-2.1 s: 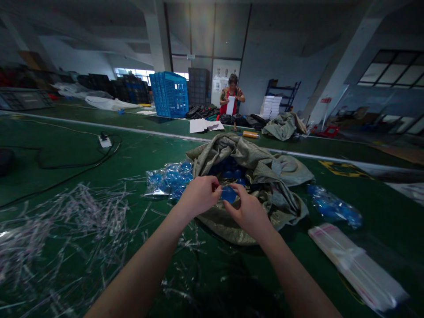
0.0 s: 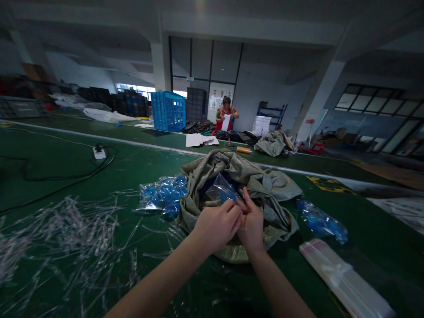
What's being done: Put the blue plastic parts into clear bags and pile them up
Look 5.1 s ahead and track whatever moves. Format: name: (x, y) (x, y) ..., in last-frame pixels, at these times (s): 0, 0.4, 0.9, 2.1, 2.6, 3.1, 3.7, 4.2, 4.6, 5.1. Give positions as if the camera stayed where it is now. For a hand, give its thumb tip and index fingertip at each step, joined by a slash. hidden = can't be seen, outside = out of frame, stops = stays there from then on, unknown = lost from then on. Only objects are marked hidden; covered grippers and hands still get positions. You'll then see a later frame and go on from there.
left hand: (239, 216)/(236, 216) (243, 217)/(241, 215) (207, 179)/(207, 187) (218, 191)/(215, 193) (218, 188)/(215, 186) (221, 192)/(217, 188) (224, 193)/(218, 187) (227, 195)/(221, 191) (223, 190)/(217, 189) (218, 187)/(214, 195)
right hand: (231, 205)/(244, 188) (235, 203)/(248, 189) (233, 200)/(247, 187) (228, 205)/(249, 180) (232, 202)/(255, 182) (230, 203)/(253, 183) (230, 205)/(252, 180) (230, 203)/(252, 180) (234, 203)/(249, 178) (258, 198)/(256, 185)

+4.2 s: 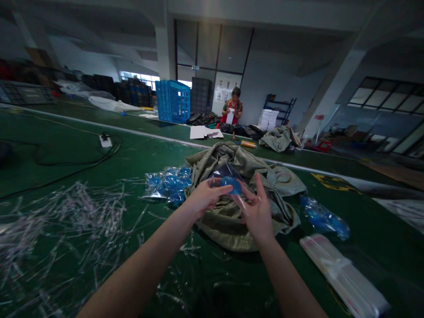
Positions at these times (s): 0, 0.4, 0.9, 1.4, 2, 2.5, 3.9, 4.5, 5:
blue plastic part: (230, 185) (229, 184) (228, 185) (235, 201) (258, 197) (237, 196) (236, 204) (234, 212) (233, 216)
clear plastic bag: (228, 181) (229, 180) (230, 182) (235, 198) (250, 185) (240, 185) (235, 198) (234, 205) (233, 210)
left hand: (234, 186)/(226, 183) (230, 181)/(223, 181) (225, 178)/(220, 186) unknown
right hand: (236, 194)/(259, 173) (240, 194)/(256, 170) (265, 191)/(264, 178) (251, 198)/(248, 196) (267, 186)/(269, 187) (254, 188)/(254, 190) (254, 185)/(253, 185) (242, 192)/(238, 189) (239, 197)/(233, 196)

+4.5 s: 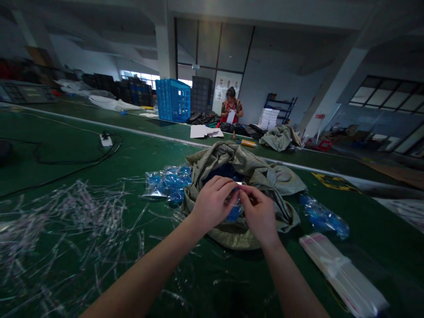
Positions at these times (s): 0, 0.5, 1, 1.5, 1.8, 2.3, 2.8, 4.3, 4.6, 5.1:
blue plastic part: (233, 210) (232, 214) (230, 215) (230, 211) (240, 207) (244, 206) (250, 203) (221, 223) stops
clear plastic bag: (233, 203) (232, 208) (230, 210) (227, 202) (236, 193) (239, 193) (247, 189) (218, 219) (219, 220) (222, 222)
thin adhesive backing strip: hidden hidden hidden (222, 183) (185, 167) hidden hidden hidden hidden hidden
left hand: (236, 193)/(241, 189) (235, 194)/(237, 193) (230, 192)/(232, 193) (209, 170)/(210, 172) (182, 160)/(180, 158) (219, 173)/(216, 179) (205, 176)/(200, 176) (207, 199)/(205, 212) (215, 209)/(212, 215) (216, 216)/(213, 221)
right hand: (241, 191)/(237, 187) (238, 196)/(232, 194) (236, 198)/(230, 196) (241, 193)/(235, 191) (255, 187)/(252, 183) (257, 187)/(254, 183) (270, 183)/(265, 179) (227, 214)/(230, 213) (229, 212)/(232, 207) (232, 216)/(236, 210)

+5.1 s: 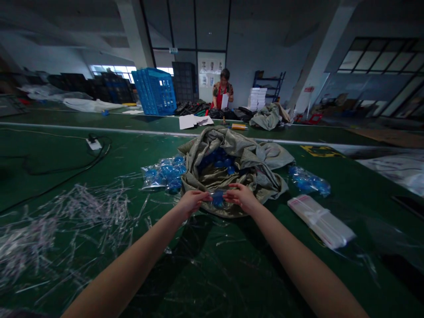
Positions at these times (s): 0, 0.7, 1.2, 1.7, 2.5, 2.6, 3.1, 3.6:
left hand: (211, 193)/(210, 198) (211, 199)/(210, 204) (211, 203)/(209, 206) (212, 201)/(210, 205) (212, 199)/(209, 200) (213, 200)/(211, 201) (212, 202)/(207, 204) (209, 208)/(202, 209)
right hand: (226, 192)/(230, 186) (227, 199)/(231, 192) (224, 200)/(229, 195) (223, 202)/(224, 196) (228, 201)/(232, 197) (229, 201)/(233, 197) (229, 200)/(230, 196) (227, 205)/(227, 201)

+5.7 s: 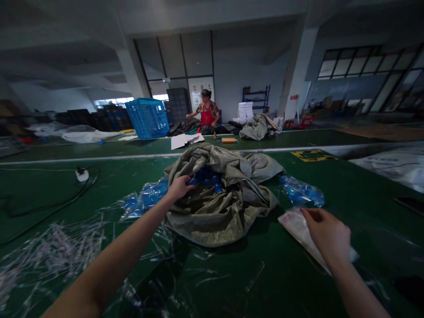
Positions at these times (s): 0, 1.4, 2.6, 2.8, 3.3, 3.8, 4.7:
clear plastic bag: (296, 215) (215, 176) (214, 177) (218, 175) (205, 178) (198, 180) (186, 189)
left hand: (194, 188)/(193, 183) (187, 222)/(188, 224) (207, 204)/(213, 197) (213, 197)/(211, 201) (196, 261)/(210, 268) (205, 239)/(219, 240) (181, 195)/(181, 207)
right hand: (303, 213)/(305, 216) (222, 174)/(228, 177) (224, 176)/(227, 178) (228, 174)/(231, 176) (218, 181)/(220, 184) (211, 187)/(212, 192) (191, 210)/(193, 206)

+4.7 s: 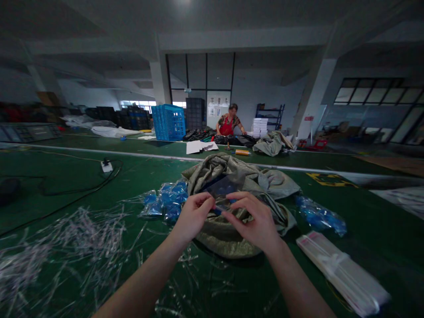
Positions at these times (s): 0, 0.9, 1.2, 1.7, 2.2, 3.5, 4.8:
clear plastic bag: (221, 194) (221, 206) (220, 204) (220, 206) (217, 201) (214, 207) (203, 200)
left hand: (216, 200)/(213, 210) (218, 207)/(215, 216) (218, 211)/(213, 221) (216, 211)/(212, 224) (209, 208)/(205, 221) unknown
right hand: (228, 215)/(231, 211) (229, 207)/(229, 210) (228, 208)/(226, 213) (228, 208)/(227, 210) (229, 205)/(229, 207) (229, 210)/(230, 216) (211, 192)/(208, 195)

